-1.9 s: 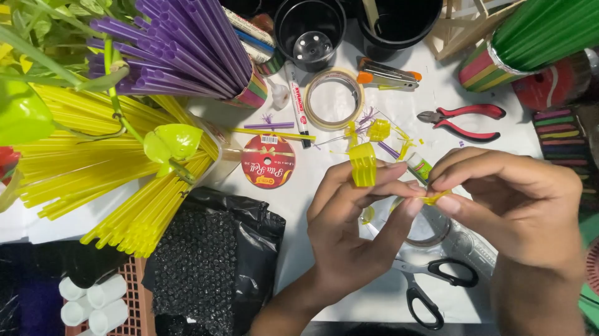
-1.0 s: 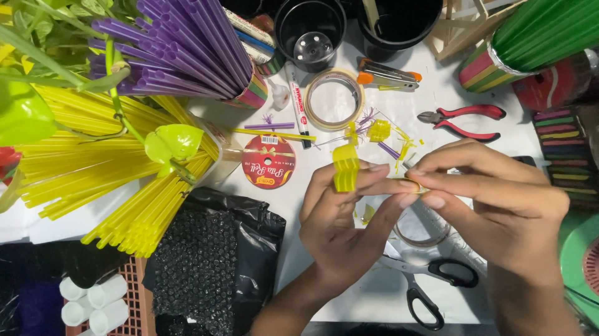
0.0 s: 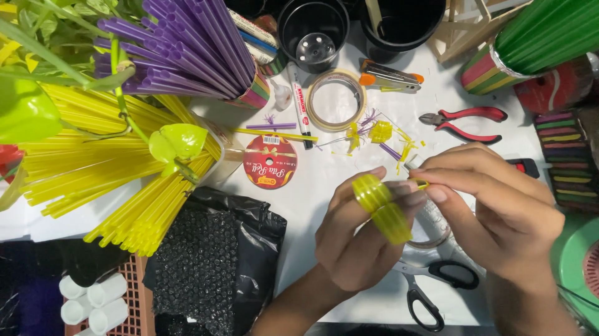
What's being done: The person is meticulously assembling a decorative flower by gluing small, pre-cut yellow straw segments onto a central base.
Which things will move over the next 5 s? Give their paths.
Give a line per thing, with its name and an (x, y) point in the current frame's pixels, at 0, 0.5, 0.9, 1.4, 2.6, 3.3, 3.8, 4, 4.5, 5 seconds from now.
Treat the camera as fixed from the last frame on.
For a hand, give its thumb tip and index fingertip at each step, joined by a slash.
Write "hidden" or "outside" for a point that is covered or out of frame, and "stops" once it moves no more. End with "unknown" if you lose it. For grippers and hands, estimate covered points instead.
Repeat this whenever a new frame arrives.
curved yellow slit-straw piece: (382, 208) (373, 156) (389, 157) (390, 157) (446, 240) (444, 225) (432, 213) (431, 210) (433, 207) (428, 201)
small yellow straw petal: (421, 186) (447, 200) (434, 232) (466, 241) (495, 265) hidden hidden hidden hidden hidden
left hand: (412, 207)/(415, 197) (417, 211)/(407, 173) (424, 229)/(418, 169) (430, 235)/(416, 166) (421, 256)/(446, 229) (427, 265)/(427, 267) (428, 258)/(418, 265) (430, 256)/(424, 261) (429, 251)/(427, 256) (418, 228)/(428, 217)
right hand: (427, 189)/(421, 172) (430, 221)/(427, 209) (437, 243)/(436, 226) (441, 249)/(444, 236) (461, 262)/(460, 249) (464, 249)/(457, 233) (461, 242)/(449, 218) (462, 236)/(446, 210) (467, 226)/(444, 203) (462, 221)/(440, 200)

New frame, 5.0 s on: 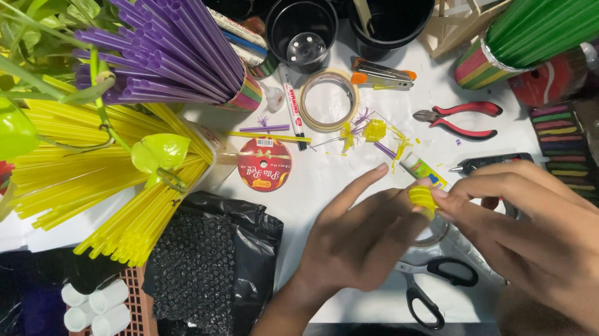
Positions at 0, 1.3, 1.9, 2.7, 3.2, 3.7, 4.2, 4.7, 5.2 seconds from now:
curved yellow slit-straw piece: (422, 200) (427, 204) (425, 202) (432, 214) (434, 216) (434, 219) (433, 220) (438, 224) (434, 220)
left hand: (412, 228)/(422, 217) (411, 203)/(425, 201) (414, 215)/(413, 201) (421, 222)/(411, 212) (411, 227)/(414, 224) (403, 234)/(415, 227) (417, 230)/(384, 223) (418, 232)/(424, 218) (406, 232)/(413, 220)
right hand: (458, 219)/(434, 198) (445, 218)/(433, 199) (458, 219)/(434, 200) (446, 223)/(451, 210) (453, 237)/(449, 232) (446, 242)/(449, 225) (441, 249)/(451, 232) (440, 256)/(454, 238) (447, 258)/(451, 240)

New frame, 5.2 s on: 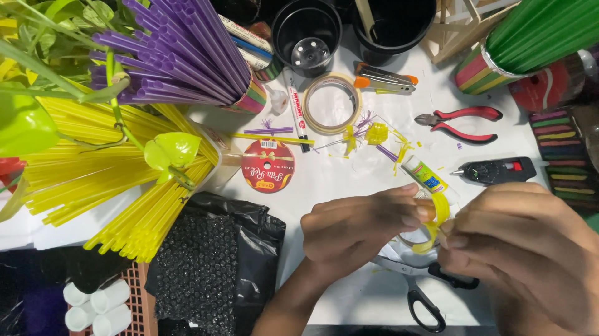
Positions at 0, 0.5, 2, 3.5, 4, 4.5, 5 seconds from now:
curved yellow slit-straw piece: (435, 220) (431, 213) (421, 193) (409, 186) (413, 189) (413, 187) (410, 191)
left hand: (409, 230)/(415, 219) (408, 225)/(410, 214) (404, 234)/(405, 225) (393, 214)/(392, 221) (400, 217)/(395, 220) (406, 208)/(420, 202) (402, 212)/(421, 195)
right hand: (448, 258)/(452, 240) (450, 246)/(451, 238) (443, 226)/(461, 242) (433, 206)/(422, 196) (439, 223)/(426, 197) (432, 213)/(418, 202) (434, 209)/(424, 198)

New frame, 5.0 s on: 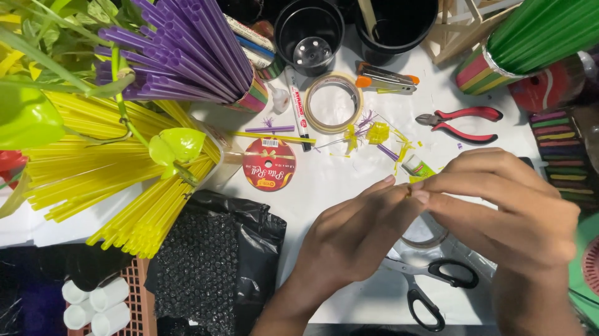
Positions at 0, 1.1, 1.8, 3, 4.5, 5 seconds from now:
curved yellow slit-straw piece: (410, 191) (417, 217) (420, 235) (418, 224) (412, 212) (410, 210)
small yellow straw petal: hidden hidden hidden (439, 216) (439, 212) (436, 201)
left hand: (401, 213)/(420, 195) (407, 217)/(394, 185) (409, 231)/(398, 193) (403, 230)/(412, 205) (406, 205)/(410, 204) (413, 208)/(409, 190)
right hand: (433, 209)/(423, 198) (437, 217)/(429, 199) (426, 225)/(424, 208) (443, 232)/(446, 207) (446, 212)/(432, 205) (432, 217)/(426, 194)

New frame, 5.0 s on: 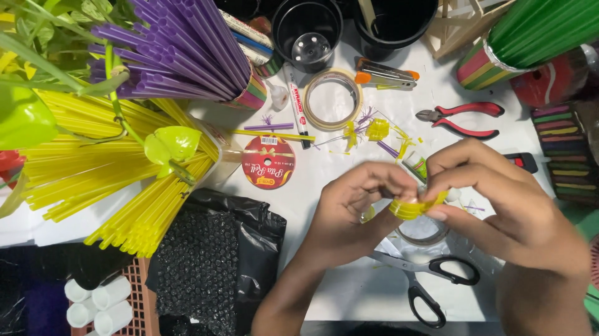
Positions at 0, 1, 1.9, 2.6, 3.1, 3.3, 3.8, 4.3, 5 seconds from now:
curved yellow slit-straw piece: (410, 208) (414, 205) (390, 178) (398, 184) (442, 217) (448, 221) (446, 223) (445, 225) (452, 240)
small yellow straw petal: (436, 199) (442, 191) (418, 174) (421, 183) (473, 218) (481, 226) (461, 216) (467, 222) (479, 234)
clear plastic sheet of adhesive dots: hidden hidden hidden (453, 212) (490, 199) (485, 200) (464, 202) (460, 201) (503, 202)
left hand: (413, 206)/(409, 188) (416, 204)/(366, 182) (382, 178)/(345, 164) (390, 188)/(354, 172) (435, 214)/(394, 195) (444, 220)/(400, 200) (442, 218)/(403, 203) (433, 217)/(419, 214) (445, 223)/(405, 213)
right hand: (432, 215)/(426, 192) (429, 202)/(439, 185) (470, 133)/(475, 121) (447, 240)/(461, 203) (467, 239)/(503, 164) (462, 227)/(500, 167) (462, 217)/(453, 186) (471, 211)/(450, 188) (530, 193)/(486, 167)

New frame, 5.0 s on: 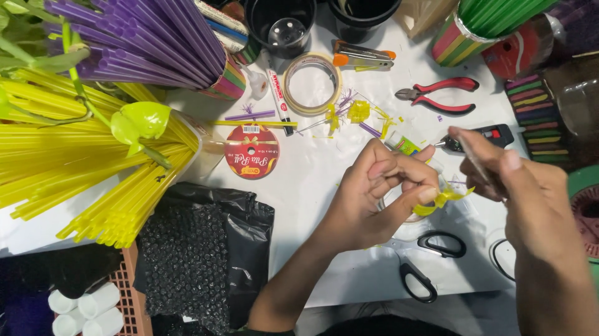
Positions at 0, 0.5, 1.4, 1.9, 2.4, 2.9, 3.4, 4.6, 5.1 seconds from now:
curved yellow slit-straw piece: (433, 203) (429, 207) (424, 205) (419, 196) (435, 189) (450, 180) (438, 187) (432, 183) (437, 199)
small yellow straw petal: (459, 194) (453, 192) (448, 190) (441, 184) (466, 179) (478, 175) (466, 183) (462, 179) hidden
clear plastic sheet of adhesive dots: (482, 168) (451, 182) (466, 180) (520, 211) (533, 192) (555, 192) (541, 194) hidden hidden
left hand: (425, 187)/(386, 182) (428, 194)/(390, 180) (423, 192)/(385, 173) (414, 189)/(383, 169) (420, 189)/(421, 175) (434, 192)/(441, 192) (434, 186)/(423, 196) (438, 190)/(430, 198) (432, 204)/(431, 199)
right hand: (506, 155)/(464, 136) (444, 198)/(438, 169) (438, 198)/(460, 147) (451, 203)/(452, 168) (458, 184)/(459, 180) (468, 180)/(474, 179) (459, 192)/(458, 187) (447, 184)/(445, 187) (452, 186)/(422, 208)

